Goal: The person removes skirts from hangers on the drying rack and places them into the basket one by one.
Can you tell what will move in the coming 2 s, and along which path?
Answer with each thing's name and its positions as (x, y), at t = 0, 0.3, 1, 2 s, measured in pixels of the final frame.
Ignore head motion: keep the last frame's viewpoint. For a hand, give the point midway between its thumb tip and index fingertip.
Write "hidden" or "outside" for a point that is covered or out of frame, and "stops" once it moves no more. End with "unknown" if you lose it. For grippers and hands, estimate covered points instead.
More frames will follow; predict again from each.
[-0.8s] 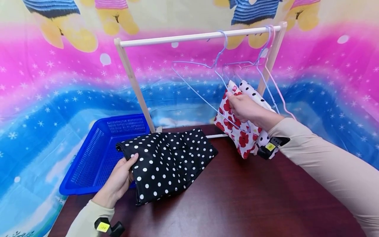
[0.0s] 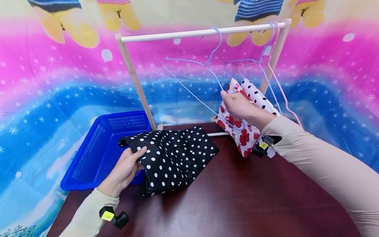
black polka-dot skirt: (172, 158) (172, 156) (164, 152) (128, 139)
light blue wire hanger: (207, 66) (204, 67) (198, 68) (189, 69)
left hand: (149, 146) (148, 140) (140, 128) (110, 110)
right hand: (228, 100) (225, 100) (220, 101) (213, 101)

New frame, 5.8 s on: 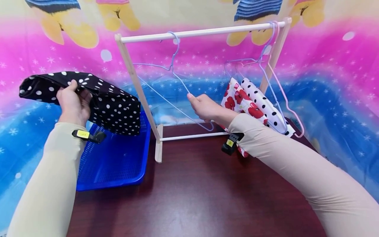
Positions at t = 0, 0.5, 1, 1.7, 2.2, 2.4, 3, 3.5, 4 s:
black polka-dot skirt: hidden (89, 108) (98, 120) (109, 135) (117, 136) (120, 135) (125, 137) stops

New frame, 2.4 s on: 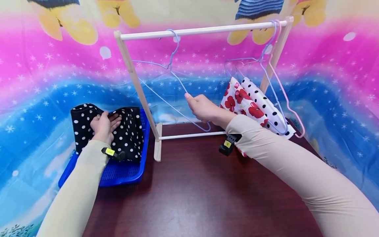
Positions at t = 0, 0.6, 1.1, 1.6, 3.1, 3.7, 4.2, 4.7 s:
black polka-dot skirt: (118, 134) (123, 135) (127, 138) (124, 137) (126, 143) (126, 143) (129, 142) (126, 144)
light blue wire hanger: (169, 69) (169, 69) (169, 70) (167, 69) (156, 70) (149, 71) (143, 71) (141, 71)
left hand: (106, 112) (112, 118) (124, 122) (129, 136) (133, 149) stops
right hand: (192, 103) (192, 103) (192, 103) (190, 103) (178, 105) (169, 106) (163, 106) (160, 107)

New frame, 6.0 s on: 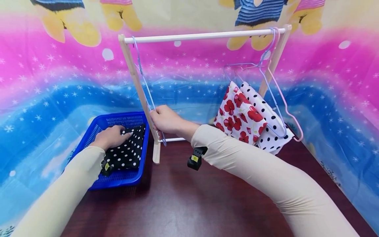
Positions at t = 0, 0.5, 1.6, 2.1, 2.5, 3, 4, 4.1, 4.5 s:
left hand: (129, 132) (136, 129) (147, 137) (153, 145) (160, 153) (175, 160) (197, 161) (199, 160) (207, 158)
right hand: (152, 117) (153, 119) (175, 118) (185, 132) (198, 138) (212, 142) (237, 133) (240, 129) (255, 114)

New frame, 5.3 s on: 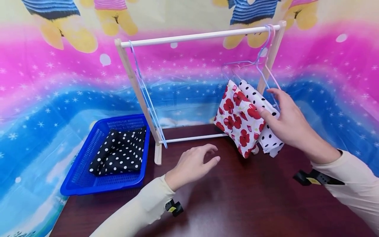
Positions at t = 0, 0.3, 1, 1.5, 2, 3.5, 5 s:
white skirt with red flowers: (238, 118) (238, 118) (236, 118) (233, 117) (229, 116) (215, 115) (204, 116)
lavender-blue wire hanger: (256, 64) (256, 64) (254, 64) (251, 65) (249, 65) (232, 66) (218, 68)
left hand: (221, 155) (224, 151) (225, 146) (226, 145) (226, 146) (216, 139) (201, 137)
right hand: (264, 99) (266, 93) (267, 93) (264, 97) (261, 99) (247, 102) (235, 105)

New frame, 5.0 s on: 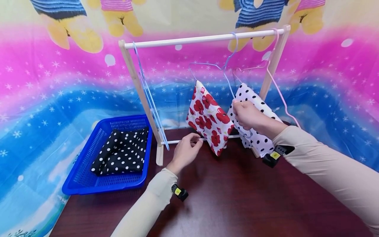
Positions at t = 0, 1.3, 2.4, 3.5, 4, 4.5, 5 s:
white skirt with red flowers: (208, 118) (200, 119) (195, 122) (190, 126) stops
lavender-blue wire hanger: (223, 70) (212, 71) (205, 72) (198, 73) stops
left hand: (204, 139) (194, 140) (187, 137) (190, 139) (185, 135) (179, 135) (180, 135)
right hand: (238, 108) (228, 108) (221, 109) (215, 110) stops

